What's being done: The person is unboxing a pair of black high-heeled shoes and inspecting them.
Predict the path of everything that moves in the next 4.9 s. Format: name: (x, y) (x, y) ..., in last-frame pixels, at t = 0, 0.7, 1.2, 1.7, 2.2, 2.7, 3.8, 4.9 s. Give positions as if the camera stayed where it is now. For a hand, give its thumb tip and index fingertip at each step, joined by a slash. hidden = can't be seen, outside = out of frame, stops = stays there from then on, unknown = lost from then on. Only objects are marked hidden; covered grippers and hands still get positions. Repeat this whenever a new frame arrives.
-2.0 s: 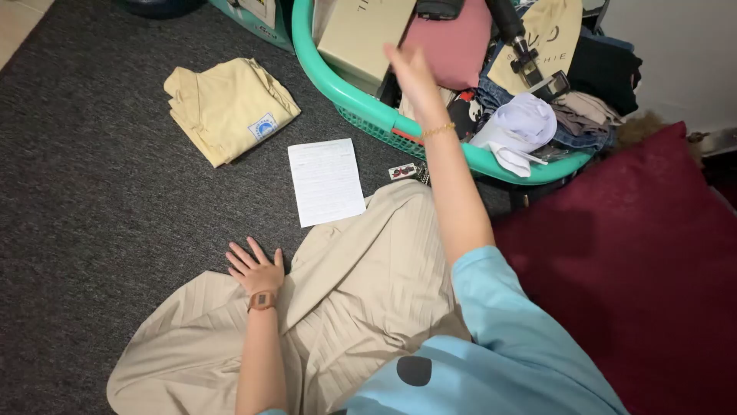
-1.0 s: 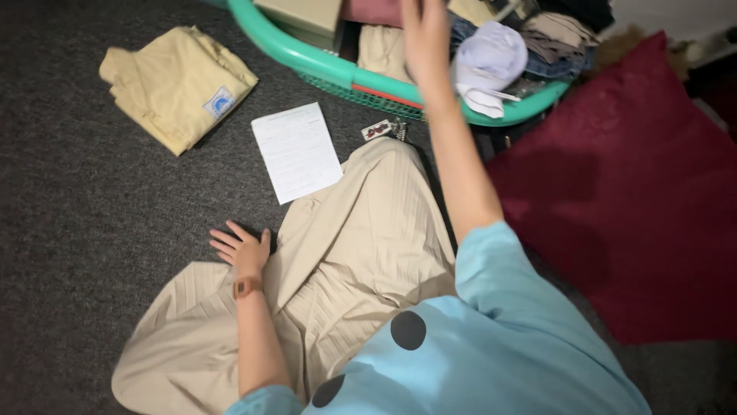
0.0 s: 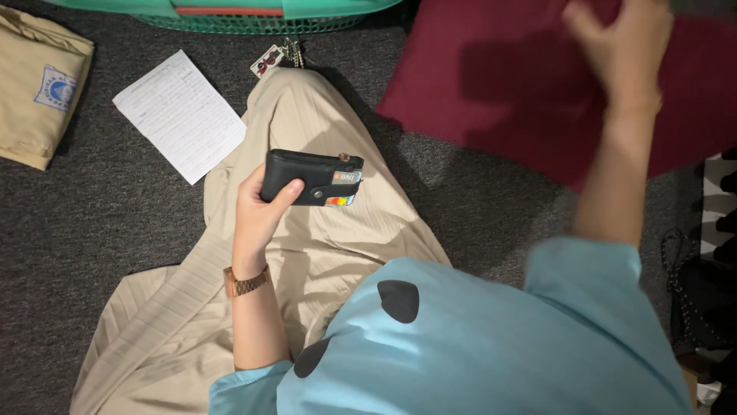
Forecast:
black card wallet: (313, 179) (306, 132) (405, 114) (439, 107) (436, 110) (425, 109) (464, 47) (462, 55)
maroon cushion: (505, 129) (428, 211) stops
black handbag with gold chain: hidden (476, 28) (451, 27) (442, 47) (435, 50) (448, 50) (461, 56) (456, 64)
left hand: (298, 182)/(295, 167) (296, 132)/(294, 113) (424, 114)/(424, 83) (441, 108)/(441, 86) (435, 111)/(437, 91) (433, 107)/(435, 87) (433, 79)/(434, 71) (435, 56)/(434, 49)

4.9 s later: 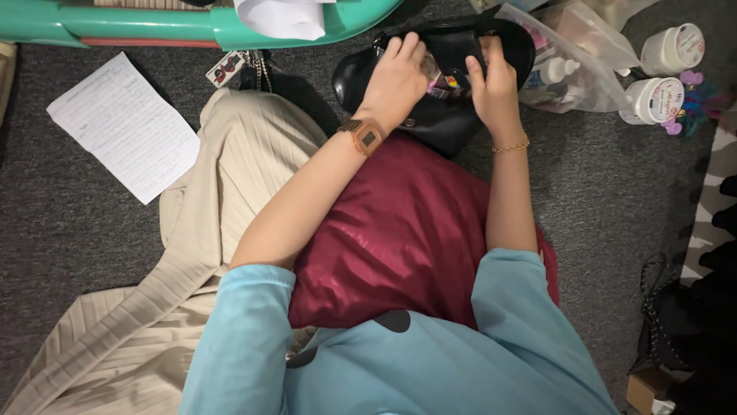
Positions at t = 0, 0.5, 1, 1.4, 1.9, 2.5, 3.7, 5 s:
maroon cushion: (401, 236) (401, 236) (401, 236) (401, 236) (401, 236) (401, 236) (401, 236) (457, 265)
black handbag with gold chain: (432, 95) (434, 95) (432, 95) (434, 89) (428, 86) (420, 89) (412, 82) (400, 50)
left hand: (411, 78)/(411, 69) (422, 89)/(425, 78) (419, 86)/(427, 71) (410, 93)/(430, 63) (402, 111)/(411, 86) (396, 102)/(403, 86) (402, 107)/(402, 95) (378, 232)/(355, 165)
right hand: (469, 56)/(477, 43) (454, 60)/(460, 44) (445, 61)/(441, 59) (455, 48)/(452, 49) (488, 43)/(495, 31) (477, 56)/(482, 53) (411, 121)/(427, 84) (427, 296)/(441, 217)

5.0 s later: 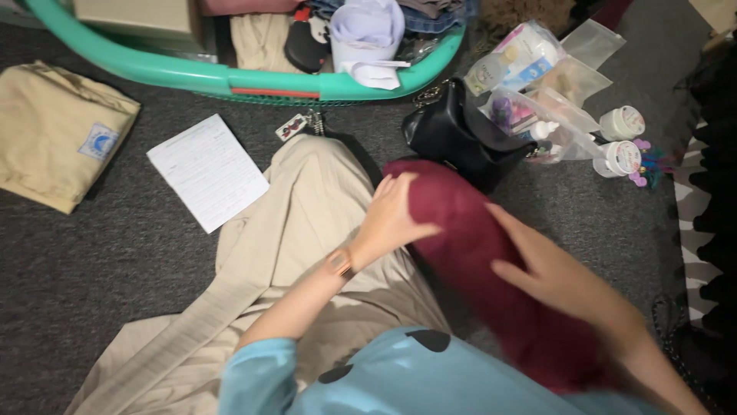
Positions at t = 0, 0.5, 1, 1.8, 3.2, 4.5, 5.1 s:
maroon cushion: (495, 271) (522, 198) (524, 161) (517, 171) stops
beige shoebox base: (140, 25) (140, 25) (140, 25) (154, 35) (125, 309) (10, 314) (17, 306)
beige Sanzeil shoebox lid: (136, 9) (136, 9) (136, 9) (140, 5) (114, 289) outside outside
left hand: (436, 229)/(418, 176) (410, 186)/(393, 147) (342, 213)/(326, 182) (332, 216)/(319, 187) (123, 379)/(127, 328) (26, 314)/(31, 311) (87, 300)/(38, 329)
right hand: (490, 265)/(492, 203) (549, 209)/(586, 174) (573, 133)/(599, 101) (160, 8)/(183, 16) (244, 264)/(241, 266) (299, 220)/(290, 212) (364, 135)/(382, 102)

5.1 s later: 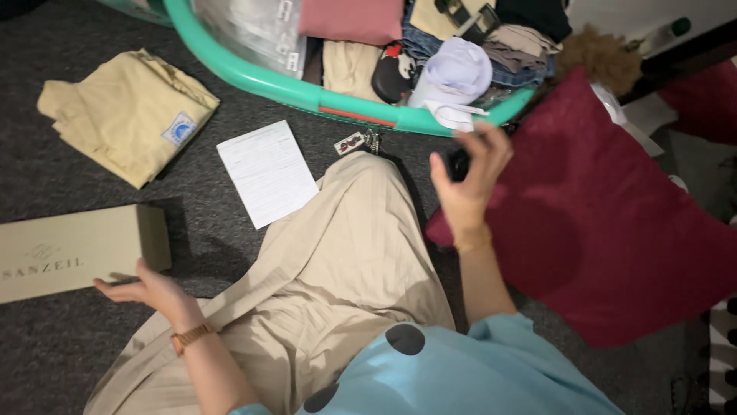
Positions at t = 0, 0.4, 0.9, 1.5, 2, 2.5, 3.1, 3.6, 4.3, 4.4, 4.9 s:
beige Sanzeil shoebox lid: (63, 251) (62, 255) (62, 255) (62, 255) (62, 255) (62, 255) (62, 255) (62, 255) (62, 255) (62, 255) (31, 265)
rolled bundle of white paper: (454, 78) (451, 77) (439, 73) (551, 70) (345, 242) (306, 253) (292, 238) (242, 252) (52, 350) (43, 347) (7, 354)
left hand: (139, 262)/(91, 281) (185, 266)/(130, 275) (197, 278)/(150, 279) (225, 268)/(189, 256) (336, 288)/(312, 243) (307, 282)/(283, 262) (285, 276)/(255, 260) (263, 293)/(201, 284) (12, 367)/(6, 366) (12, 361)/(9, 366) (17, 355)/(12, 364)
right hand: (433, 157)/(462, 132) (447, 120)/(495, 73) (436, 96)/(456, 65) (599, 76)/(645, 56) (348, 224)/(343, 195) (311, 228)/(300, 214) (305, 247)/(291, 229) (274, 268)/(259, 249) (161, 293)/(130, 258) (154, 294)/(111, 258) (119, 278)/(63, 239)

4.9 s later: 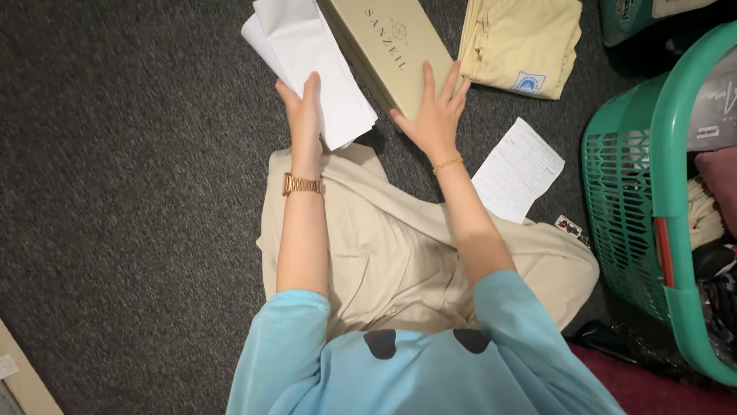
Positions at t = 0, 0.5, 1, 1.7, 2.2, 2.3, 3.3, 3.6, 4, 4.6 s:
beige shoebox base: (378, 55) (378, 55) (378, 55) (378, 55) (404, 66) (405, 68) (401, 71) (397, 67) (393, 67) (499, 244)
beige Sanzeil shoebox lid: (394, 44) (397, 26) (401, 22) (405, 35) (538, 75) (549, 84) (532, 111) stops
rolled bundle of white paper: (311, 67) (287, 41) (298, 54) (292, 67) stops
white translucent shoe dust bag: hidden hidden hidden hidden (396, 58) (396, 58) (391, 60) (389, 58) (393, 61) (425, 119)
black slingback high-heeled shoe: hidden hidden hidden hidden (386, 52) (386, 52) (382, 60) (381, 57) (389, 64) (429, 137)
left hand: (314, 75)/(286, 67) (289, 34)/(270, 32) (304, 56)/(276, 48) (364, 61)/(340, 32) (385, 98)/(368, 54) (385, 101)/(371, 56) (385, 103)/(363, 84) (386, 102)/(363, 83) (382, 102)/(363, 85) (386, 98)/(398, 76)
right hand: (392, 113)/(427, 58) (387, 91)/(428, 40) (390, 90)/(432, 37) (399, 97)/(435, 48) (494, 120)/(547, 98) (501, 133)/(553, 117) (385, 111)/(406, 108) (384, 103)/(402, 92) (396, 85)/(410, 84) (454, 154)/(446, 145)

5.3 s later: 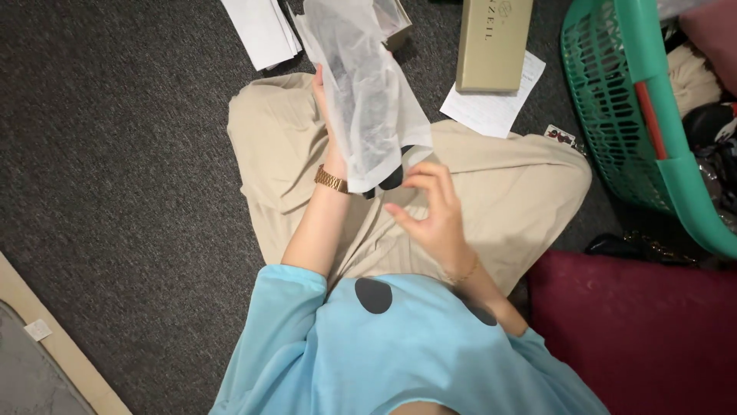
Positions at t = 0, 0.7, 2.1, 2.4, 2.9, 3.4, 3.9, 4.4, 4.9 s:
white translucent shoe dust bag: (363, 92) (366, 118) (342, 130) (341, 132) (340, 132) (329, 97) (283, 94) (311, 101) (324, 97)
black slingback high-heeled shoe: (366, 113) (367, 133) (346, 159) (345, 161) (344, 160) (410, 159) (457, 177) (466, 168) (569, 166)
left hand: (326, 66)/(369, 60) (324, 84)/(379, 46) (329, 116)/(367, 75) (328, 118)/(364, 80) (320, 119)/(359, 73) (279, 91)/(304, 75) (234, 79)/(218, 58) (273, 75)/(264, 54) (292, 79)/(280, 58)
right hand: (390, 202)/(410, 183) (390, 220)/(415, 194) (399, 230)/(410, 219) (400, 232)/(413, 220) (401, 231)/(419, 223) (485, 201)/(498, 184) (551, 205)/(534, 187) (548, 200)/(532, 185) (487, 194)/(477, 187)

